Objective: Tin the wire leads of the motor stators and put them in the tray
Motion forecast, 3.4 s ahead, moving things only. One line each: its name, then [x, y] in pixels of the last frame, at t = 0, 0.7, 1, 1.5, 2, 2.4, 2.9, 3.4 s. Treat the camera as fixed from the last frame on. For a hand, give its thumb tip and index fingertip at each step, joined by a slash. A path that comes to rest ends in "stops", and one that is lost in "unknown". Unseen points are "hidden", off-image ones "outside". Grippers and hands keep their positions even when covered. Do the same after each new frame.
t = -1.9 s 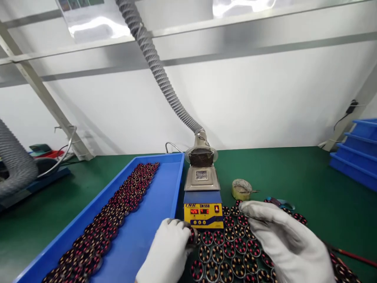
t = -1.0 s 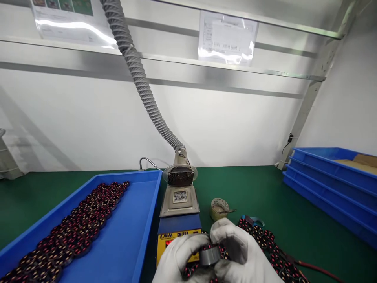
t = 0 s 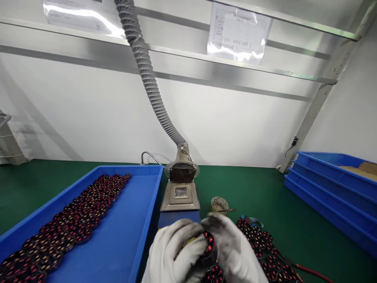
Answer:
black motor stator with red and copper windings: [209, 248] [203, 238] [201, 242] [198, 247] [203, 244] [205, 248] [202, 247] [195, 256]
left hand: [194, 251]/[202, 242] [183, 242]/[189, 223] [201, 250]/[203, 236] [191, 240]/[192, 242] [184, 232]/[185, 231] [209, 262]/[209, 238] [192, 253]/[197, 252] [196, 232]/[197, 225]
right hand: [225, 235]/[217, 219] [210, 233]/[200, 229] [202, 236]/[196, 229] [201, 239]/[195, 230] [202, 232]/[198, 230] [212, 233]/[208, 235] [209, 236]/[201, 233] [196, 260]/[194, 253]

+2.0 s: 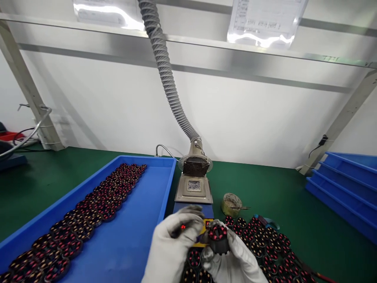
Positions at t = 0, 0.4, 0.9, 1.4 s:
black motor stator with red and copper windings: [219, 237] [223, 241] [220, 240] [213, 247]
left hand: [202, 224]/[203, 222] [228, 256]/[229, 233] [211, 245]/[218, 244] [215, 225]/[215, 218]
right hand: [219, 225]/[213, 223] [228, 228]/[224, 230] [228, 231]/[218, 226] [213, 251]/[213, 245]

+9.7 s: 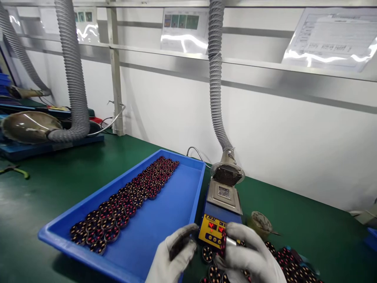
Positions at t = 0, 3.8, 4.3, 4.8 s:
black motor stator with red and copper windings: hidden outside [274, 237] [273, 249]
left hand: [197, 241]/[198, 229] outside [267, 244]/[267, 232] [253, 248]/[268, 232]

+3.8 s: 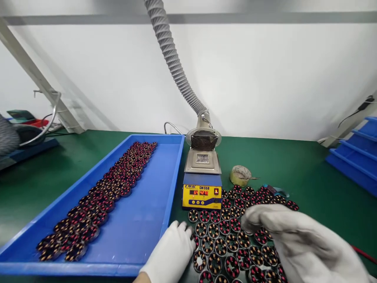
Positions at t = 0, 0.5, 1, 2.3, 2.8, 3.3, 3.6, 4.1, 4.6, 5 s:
black motor stator with red and copper windings: [194, 243] [235, 194] [236, 203] hidden [226, 199] [225, 203] [221, 206] [228, 201] [225, 206] [226, 200]
left hand: [187, 245]/[191, 244] [228, 203]/[228, 191] [219, 208]/[230, 191] unknown
right hand: [274, 232]/[262, 223] [243, 201]/[232, 180] [232, 211]/[240, 197] [280, 192]/[271, 191] [231, 200]/[222, 188] [231, 195]/[220, 193] [231, 196]/[216, 194] [239, 196]/[219, 193] [235, 201]/[214, 197] [229, 205]/[225, 188]

